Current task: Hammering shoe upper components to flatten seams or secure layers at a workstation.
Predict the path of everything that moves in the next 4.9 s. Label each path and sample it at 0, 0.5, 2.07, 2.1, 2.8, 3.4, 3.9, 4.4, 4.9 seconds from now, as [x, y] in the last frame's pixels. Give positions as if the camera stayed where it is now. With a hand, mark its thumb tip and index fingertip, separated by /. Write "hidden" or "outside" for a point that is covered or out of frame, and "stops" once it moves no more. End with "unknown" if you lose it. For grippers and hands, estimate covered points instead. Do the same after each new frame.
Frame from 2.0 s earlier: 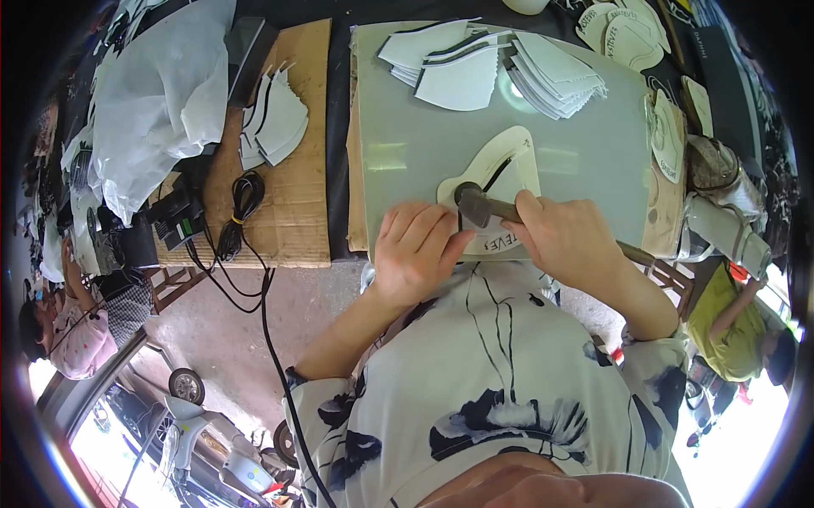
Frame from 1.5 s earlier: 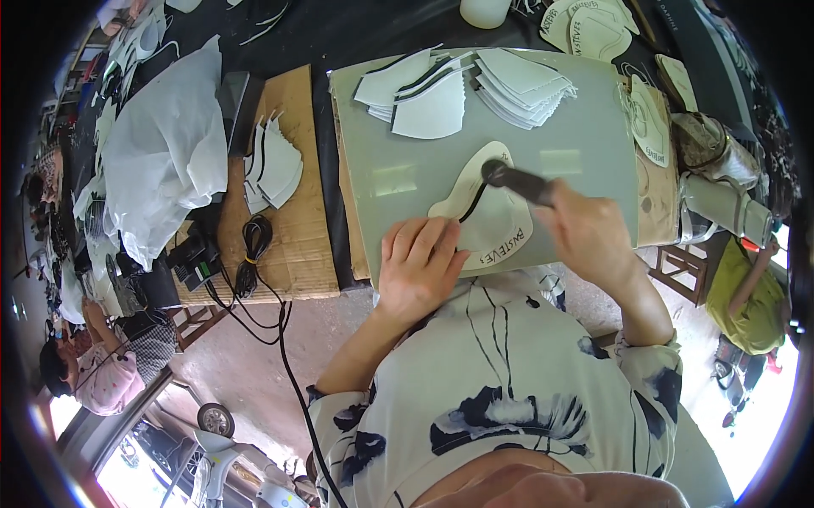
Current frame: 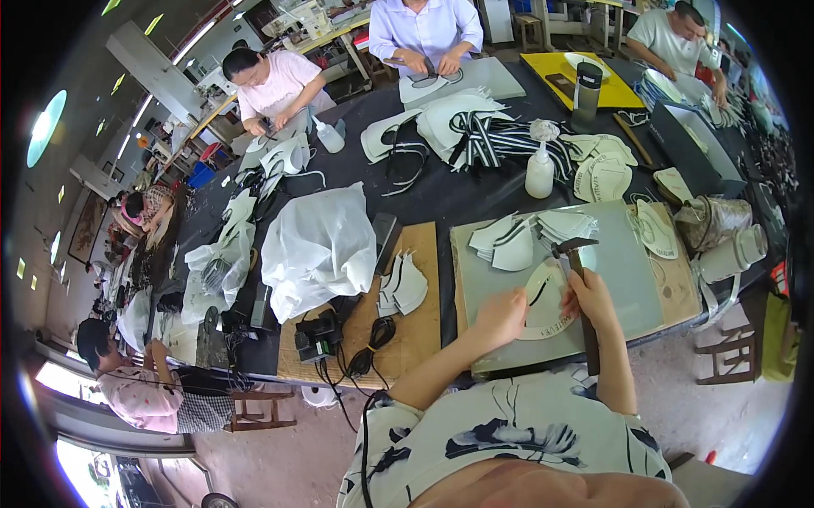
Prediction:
white panel with black trim: [546, 304] hidden [516, 265] [517, 265] [518, 269] [544, 312] stops
left hand: [524, 312]/[518, 306] [562, 302]/[566, 287] [508, 270]/[506, 246] [508, 272]/[508, 246] [511, 279]/[505, 276] [534, 316]/[517, 297] [537, 317]/[522, 296] [538, 318]/[520, 297] [529, 319]/[513, 296]
right hand: [570, 272]/[570, 288] [566, 269]/[565, 282] [576, 269]/[573, 284] [576, 268]/[573, 283] [566, 278]/[561, 292] [579, 286]/[577, 301] [580, 287]/[578, 303] [565, 300]/[562, 308] [567, 295]/[563, 304]

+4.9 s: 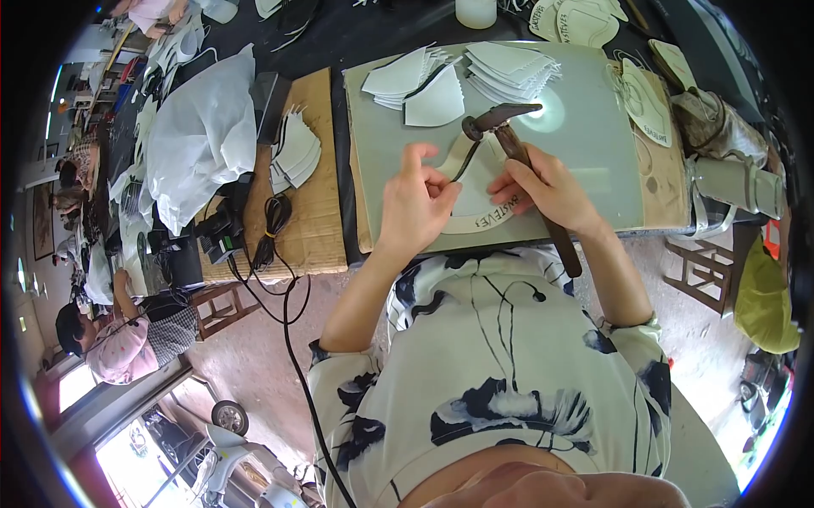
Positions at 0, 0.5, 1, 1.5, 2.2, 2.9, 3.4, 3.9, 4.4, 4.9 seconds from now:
wooden-handled hammer: [525, 166] [521, 168] [553, 154] [541, 162] [552, 166] [547, 165] stops
cream lettered shoe upper: [476, 188] [479, 187] [481, 173] [490, 187] stops
white panel with black trim: [476, 185] [481, 184] [487, 173] [495, 187] stops
left hand: [456, 187]/[432, 154] [462, 210]/[463, 189] [493, 245]/[502, 201] [480, 170]/[474, 158] [485, 176]/[491, 162] [475, 184]/[483, 165] [479, 196]/[483, 173] [473, 199]/[482, 179] [470, 187]/[474, 176] [479, 172]/[473, 172]
right hand: [510, 160]/[504, 170] [508, 162]/[506, 173] [554, 164]/[572, 162] [539, 174]/[562, 173] [545, 176]/[570, 176] [547, 176]/[568, 171] [537, 175]/[564, 174] stops

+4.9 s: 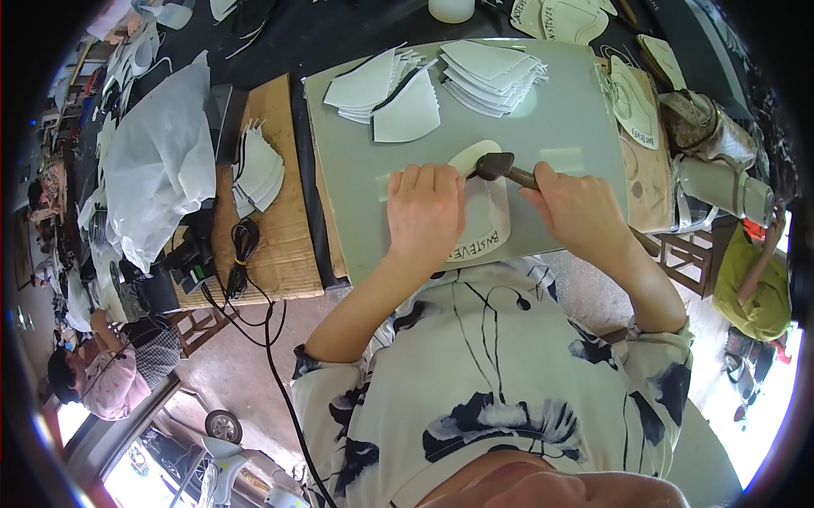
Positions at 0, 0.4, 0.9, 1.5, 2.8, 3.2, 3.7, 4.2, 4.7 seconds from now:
wooden-handled hammer: [529, 180] [532, 181] [528, 182] [527, 174] [528, 184] [521, 193] [528, 182] [539, 166] [530, 190]
left hand: [457, 185]/[451, 186] [453, 217]/[462, 191] [448, 216]/[456, 193] [451, 216]/[458, 197] [452, 226]/[456, 206] [455, 229]/[458, 206] [451, 226]/[459, 208] [453, 232]/[459, 211] [443, 230]/[452, 212]
right hand: [525, 192]/[552, 190] [530, 194]/[553, 190] [523, 194]/[550, 191] [515, 189]/[545, 186] [520, 197]/[548, 194] [515, 206]/[545, 200] [517, 199]/[546, 195] [527, 189]/[555, 188] [523, 202]/[546, 196]

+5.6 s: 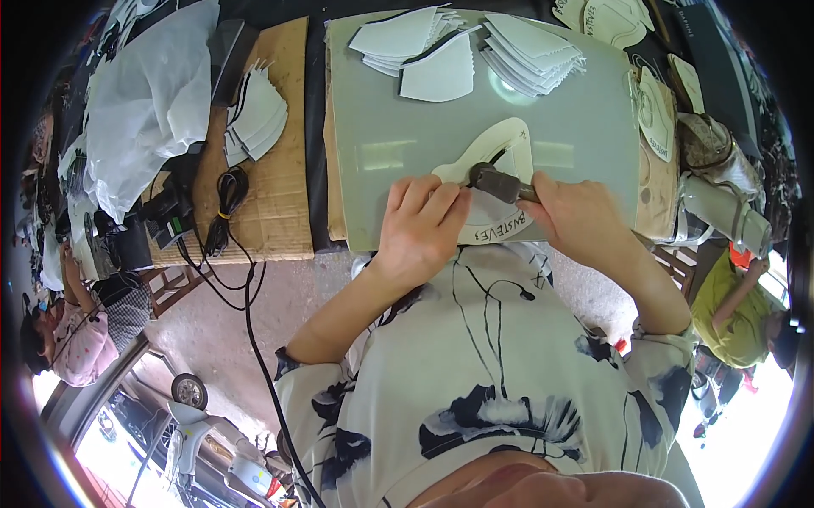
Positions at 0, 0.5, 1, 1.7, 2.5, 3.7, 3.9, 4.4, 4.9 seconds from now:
wooden-handled hammer: [528, 194] [525, 196] [524, 197] [540, 192] [550, 181] [554, 168] [554, 168] [552, 168] [547, 177]
left hand: [451, 213]/[463, 194] [449, 219]/[458, 200] [453, 221]/[450, 202] [452, 218]/[437, 211] [450, 219]/[453, 196] [475, 161]/[491, 153] [473, 161]/[493, 160] [473, 163]/[497, 160] [452, 205]/[463, 194]
right hand: [526, 200]/[553, 196] [524, 204]/[551, 196] [520, 208]/[545, 197] [514, 210]/[542, 204] [552, 184]/[570, 184] [546, 175]/[569, 184] [544, 176]/[569, 185] [545, 173]/[565, 182] [544, 189]/[568, 192]

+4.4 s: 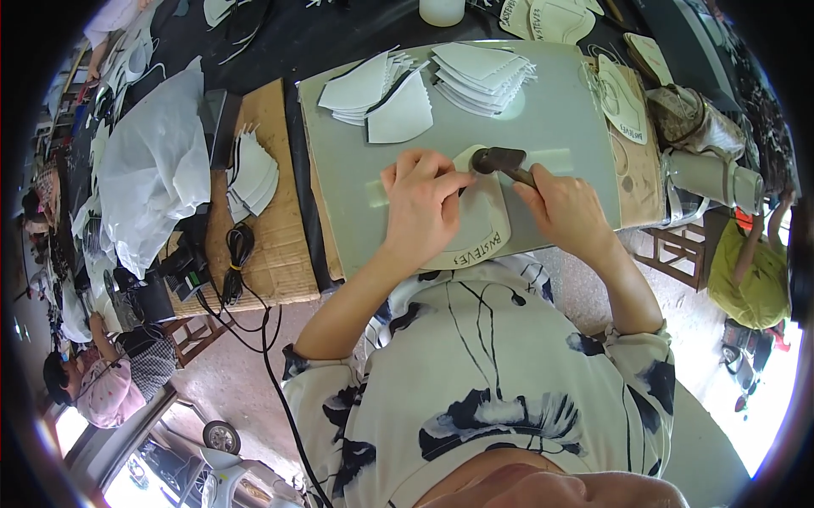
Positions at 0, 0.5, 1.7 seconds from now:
wooden-handled hammer: [525, 179] [518, 189] [498, 164]
left hand: [448, 190]/[470, 183] [434, 233]/[441, 221] [456, 207]/[452, 191]
right hand: [519, 186]/[541, 190] [517, 201]/[542, 200] [486, 151]/[491, 174]

